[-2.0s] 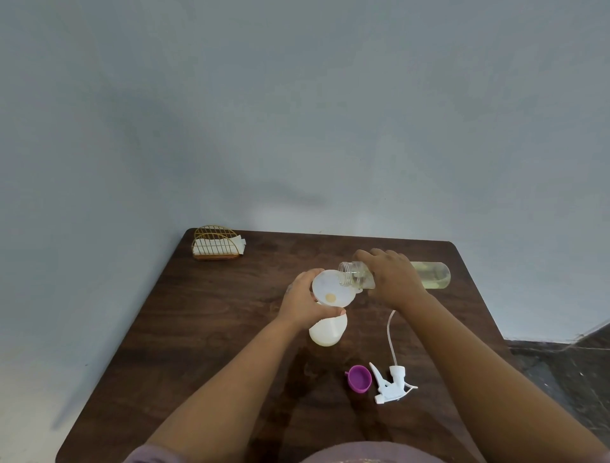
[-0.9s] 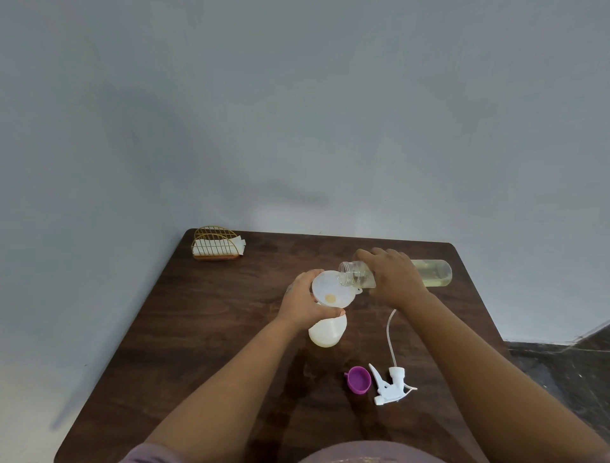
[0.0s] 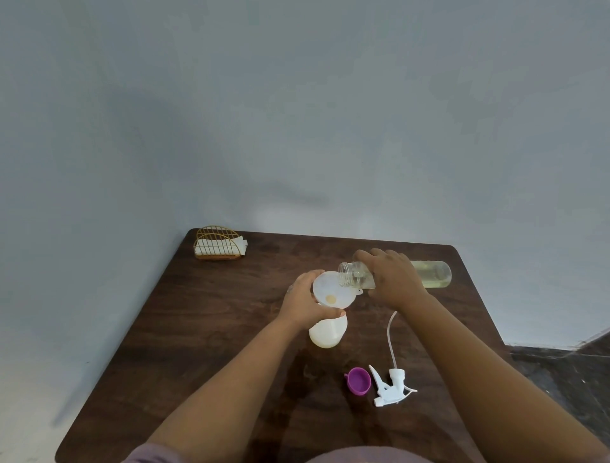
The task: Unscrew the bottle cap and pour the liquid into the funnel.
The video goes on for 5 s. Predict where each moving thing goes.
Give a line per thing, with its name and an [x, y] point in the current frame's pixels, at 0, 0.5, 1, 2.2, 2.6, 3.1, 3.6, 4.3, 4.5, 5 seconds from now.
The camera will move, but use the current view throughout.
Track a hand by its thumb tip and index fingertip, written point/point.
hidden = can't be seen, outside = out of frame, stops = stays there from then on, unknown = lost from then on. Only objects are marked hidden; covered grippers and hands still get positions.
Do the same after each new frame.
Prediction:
right hand: [369, 287]/[357, 261] [368, 286]/[356, 260] [369, 284]/[356, 260] [366, 282]/[353, 258] [367, 283]/[354, 260] [368, 288]/[355, 263] [365, 288]/[355, 260] [359, 290]/[355, 261] [357, 287]/[354, 257] [362, 288]/[355, 258]

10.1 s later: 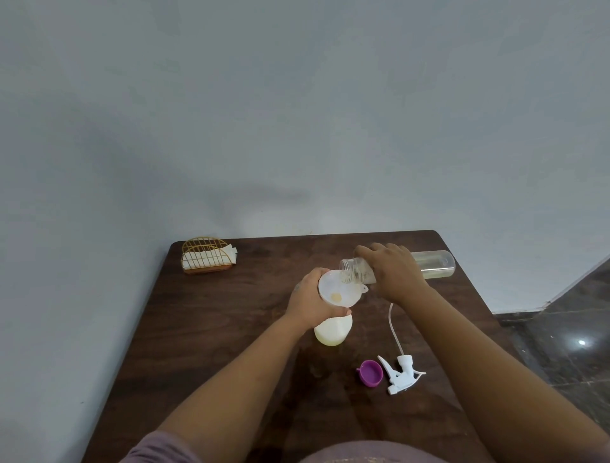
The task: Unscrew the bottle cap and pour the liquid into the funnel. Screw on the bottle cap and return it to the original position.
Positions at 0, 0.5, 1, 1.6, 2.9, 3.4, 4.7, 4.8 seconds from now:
clear glass bottle: [397, 267] [397, 267] [396, 267] [398, 267] [388, 292] [386, 320] [268, 343] [269, 343]
left hand: [351, 308]/[332, 273] [351, 309]/[332, 272] [351, 308]/[331, 272] [352, 310]/[332, 274] [351, 311]/[324, 272] [346, 321]/[310, 285] [274, 343]/[262, 322] [277, 350]/[262, 320]
right hand: [370, 282]/[357, 255] [370, 280]/[359, 257] [369, 279]/[357, 255] [366, 280]/[356, 254] [364, 287]/[374, 257] [367, 307]/[381, 284] [266, 349]/[267, 311] [273, 353]/[279, 314]

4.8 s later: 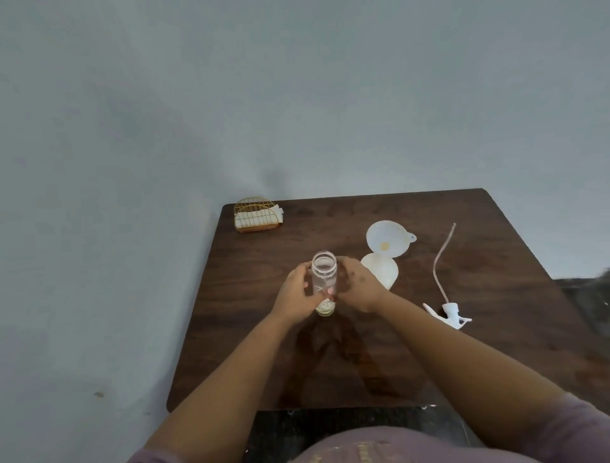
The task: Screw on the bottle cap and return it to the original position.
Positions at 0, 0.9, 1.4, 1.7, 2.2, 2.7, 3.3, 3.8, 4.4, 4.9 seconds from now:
purple bottle cap: hidden hidden [362, 311] [353, 251] [323, 258] stops
left hand: [333, 290]/[316, 266] [331, 297]/[305, 262] [330, 292]/[304, 253] [332, 279]/[310, 242] [332, 274]/[324, 253] [328, 279]/[324, 261] [330, 282]/[323, 258] [331, 281]/[321, 252] [328, 281]/[324, 261] [330, 281]/[324, 260]
right hand: [328, 294]/[332, 261] [414, 328]/[407, 322] [357, 299]/[360, 296] [349, 244]/[353, 226] [324, 245]/[325, 239] [328, 268]/[318, 231] [312, 268]/[323, 253] [326, 275]/[313, 248] [310, 258]/[330, 254] [313, 262]/[325, 258]

